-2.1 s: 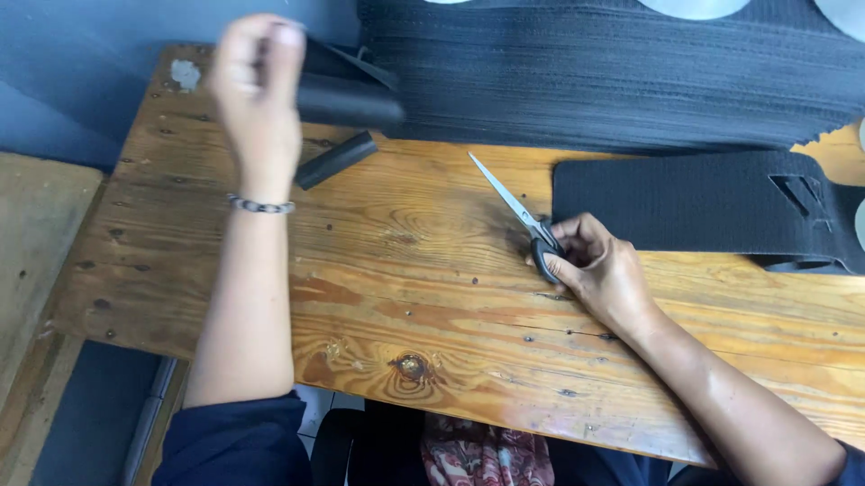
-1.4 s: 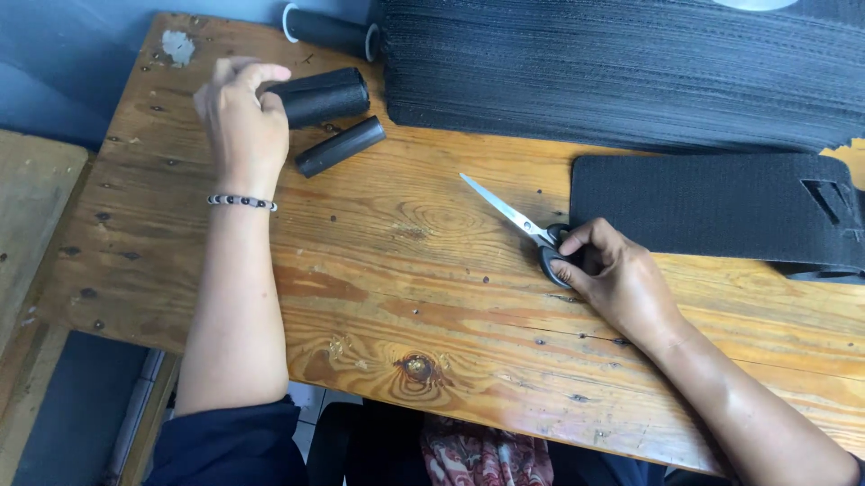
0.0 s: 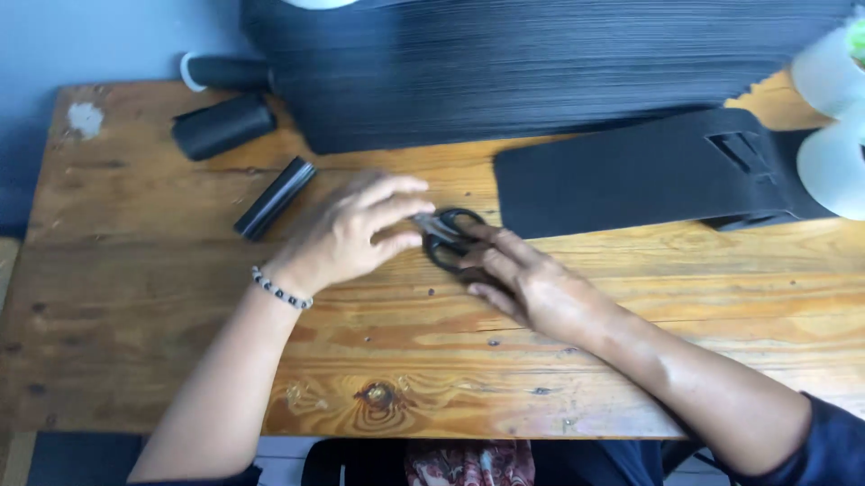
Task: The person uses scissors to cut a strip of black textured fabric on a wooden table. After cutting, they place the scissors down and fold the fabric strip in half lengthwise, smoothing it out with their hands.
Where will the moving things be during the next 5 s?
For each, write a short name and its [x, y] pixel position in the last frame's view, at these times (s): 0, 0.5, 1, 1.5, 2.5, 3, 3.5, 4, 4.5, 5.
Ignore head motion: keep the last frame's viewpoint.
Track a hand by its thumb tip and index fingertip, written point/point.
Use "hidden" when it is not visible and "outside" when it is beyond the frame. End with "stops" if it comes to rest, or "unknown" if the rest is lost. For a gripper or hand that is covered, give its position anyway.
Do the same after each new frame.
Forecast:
black-handled scissors: [435, 231] [417, 234] [342, 231] [301, 219] stops
black fabric strip with logo: [676, 169] [676, 169] [678, 171] [615, 199] [594, 196] [586, 219] [582, 225] [584, 224] [586, 234] [580, 227]
clear tape roll with green core: [838, 167] [838, 167] [838, 167] [859, 169] [840, 165] [823, 154] [812, 151] [806, 153] [800, 152] [797, 157]
left hand: [425, 239]/[429, 205] [402, 233]/[422, 219] [332, 238]/[357, 203] [415, 231]/[425, 185] [600, 176]/[594, 152] [653, 213]/[609, 171] [623, 160]/[616, 182] [545, 163]/[545, 215] [384, 231]/[422, 291] [441, 287]/[440, 262]
right hand: [466, 285]/[462, 263] [502, 254]/[502, 232] [514, 244]/[527, 167] [474, 286]/[472, 222] [690, 179]/[692, 153] [682, 189]/[696, 167] [674, 192]/[682, 170] [671, 191]/[664, 164] [672, 186]/[659, 167] [671, 182]/[661, 163]

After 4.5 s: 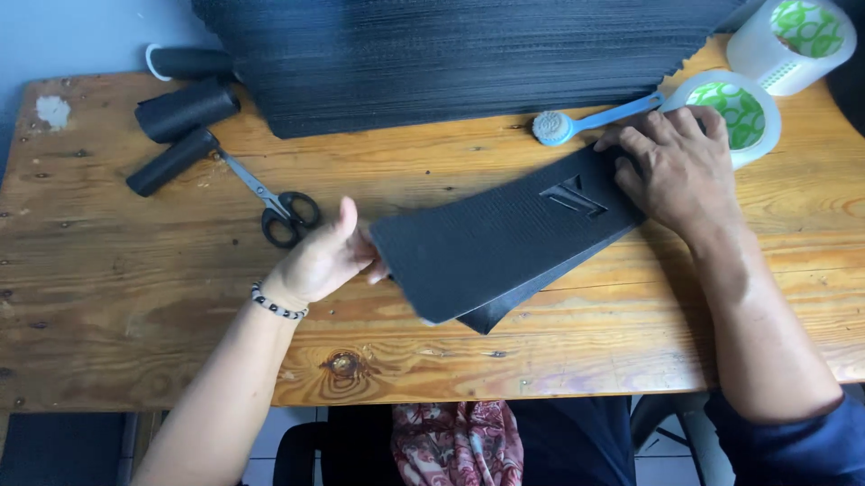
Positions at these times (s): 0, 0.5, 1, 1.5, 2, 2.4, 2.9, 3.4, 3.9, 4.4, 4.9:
black fabric strip with logo: [547, 213] [539, 209] [526, 198] [532, 191] [530, 191] [531, 191] [530, 191] [529, 192] [517, 195] [482, 195] [463, 202]
clear tape roll with green core: [723, 119] [721, 124] [714, 144] [715, 143] [715, 143] [712, 144] [706, 144] [703, 147] [697, 154] [642, 161] [593, 162]
left hand: [344, 203]/[382, 261] [402, 259]/[403, 236] [375, 216]/[368, 219] [385, 211]/[364, 205] [383, 211]/[371, 191] [380, 208]/[371, 189] [377, 204]/[373, 190] [377, 206]/[368, 194] [363, 193]/[370, 184] [316, 194]/[323, 179] [293, 202]/[306, 192]
right hand: [619, 160]/[607, 143] [618, 157]/[609, 140] [606, 165]/[601, 145] [612, 164]/[607, 142] [613, 164]/[609, 141] [614, 164]/[611, 143] [612, 165]/[608, 142] [610, 165]/[607, 144] [597, 168]/[592, 151] [579, 184]/[571, 146] [522, 206]/[525, 174]

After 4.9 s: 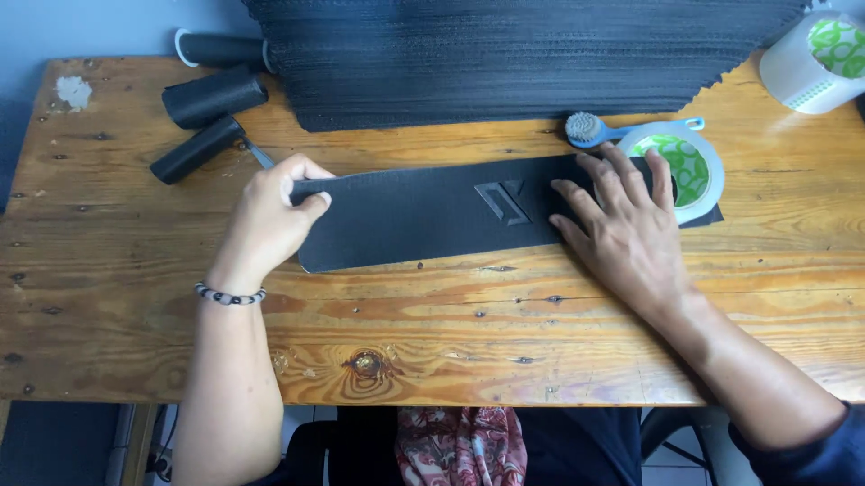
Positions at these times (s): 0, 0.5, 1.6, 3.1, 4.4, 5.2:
black fabric strip with logo: [500, 207] [507, 224] [485, 225] stops
clear tape roll with green core: [666, 174] [653, 214] stops
left hand: [319, 198]/[333, 189] [338, 217]/[347, 207] [339, 204]/[352, 180] [457, 214]/[459, 183] [456, 274]/[445, 223] [473, 270]/[464, 222]
right hand: [553, 213]/[558, 181] [514, 274]/[506, 212] [482, 266]/[480, 229] [482, 277]/[482, 232] [496, 259]/[494, 238] [499, 258]/[491, 236]

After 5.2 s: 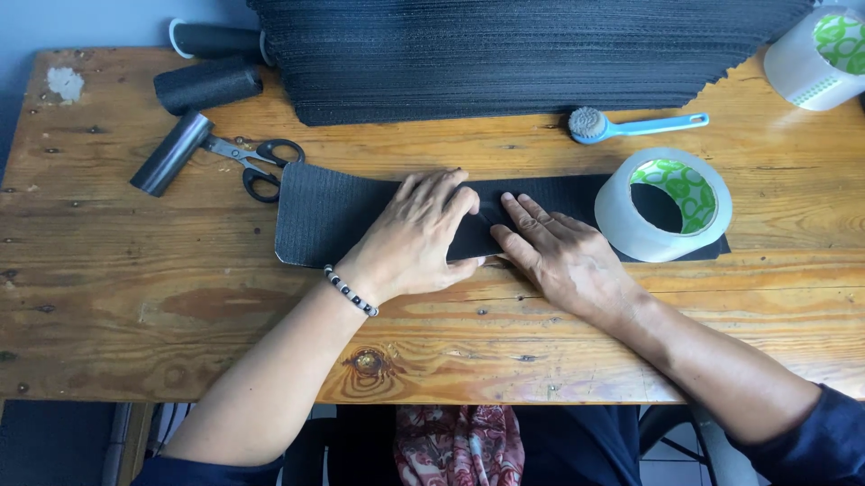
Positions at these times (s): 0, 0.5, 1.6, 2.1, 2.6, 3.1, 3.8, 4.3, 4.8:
clear tape roll with green core: [664, 205] [664, 205] [664, 205] [669, 203] [661, 202] [688, 185] [783, 111] stops
left hand: [476, 263]/[468, 215] [466, 270]/[499, 185] [455, 256]/[455, 227] [452, 258]/[452, 231] [455, 258]/[456, 236] stops
right hand: [504, 252]/[496, 230] [502, 259]/[496, 231] [525, 233]/[527, 205] [555, 216]/[560, 179] [578, 221]/[615, 139] [612, 208]/[614, 146] [744, 162]/[769, 86] [706, 129]/[705, 103] [657, 198]/[677, 157]

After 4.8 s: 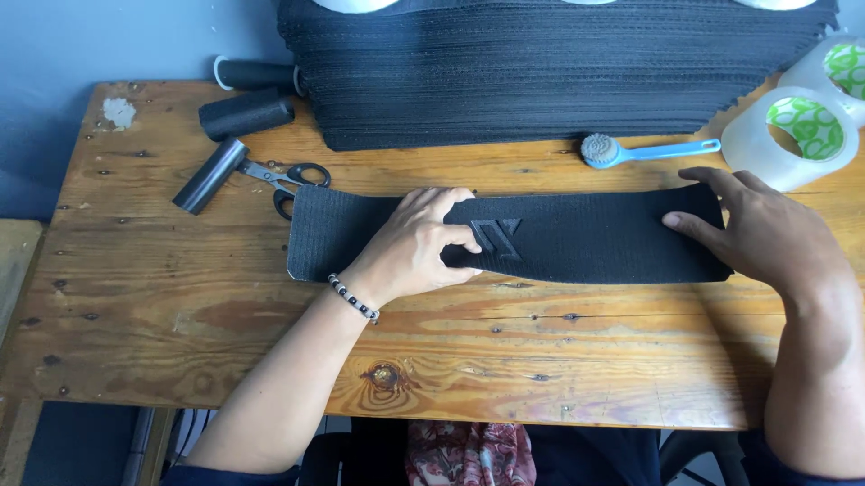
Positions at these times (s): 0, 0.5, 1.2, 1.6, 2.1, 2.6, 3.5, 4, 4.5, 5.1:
left hand: [474, 273]/[473, 255] [472, 276]/[472, 251] [478, 283]/[481, 239] [468, 289]/[468, 240] [472, 287]/[474, 233] [474, 278]/[478, 225] [474, 283]/[477, 231] [469, 271]/[476, 233] [471, 281]/[479, 232] [473, 287]/[489, 226]
right hand: [671, 222]/[691, 182] [668, 226]/[686, 167] [682, 209]/[720, 210] [670, 206]/[675, 206] [668, 203]/[675, 197] [666, 216]/[671, 203] [648, 203]/[667, 200] [657, 194]/[674, 202] [659, 198]/[678, 207] [668, 203]/[677, 202]

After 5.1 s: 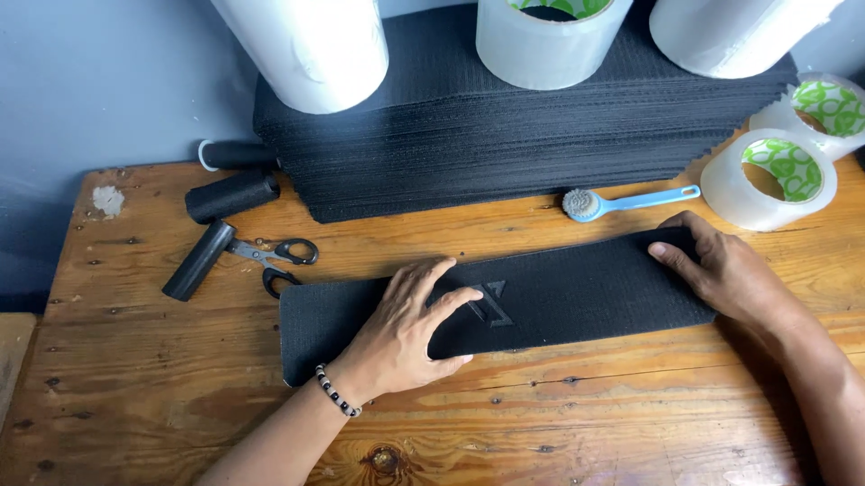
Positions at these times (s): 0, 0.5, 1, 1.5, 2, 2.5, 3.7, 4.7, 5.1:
black-handled scissors: [270, 257] [270, 257] [270, 257] [270, 257] [270, 257] [270, 257] [270, 257] [238, 259] [240, 262]
left hand: [466, 356]/[476, 294] [465, 355]/[474, 299] [465, 356]/[469, 309] [466, 358]/[474, 314] [465, 360]/[472, 311] [468, 358]/[479, 310] [465, 352]/[466, 286] [345, 286]/[304, 254] [346, 276]/[308, 233]
right hand: [654, 250]/[663, 246] [653, 252]/[670, 250] [651, 253]/[668, 251] [650, 253]/[674, 253] [649, 256]/[676, 255] [651, 255]/[678, 256] [660, 245]/[670, 236] stops

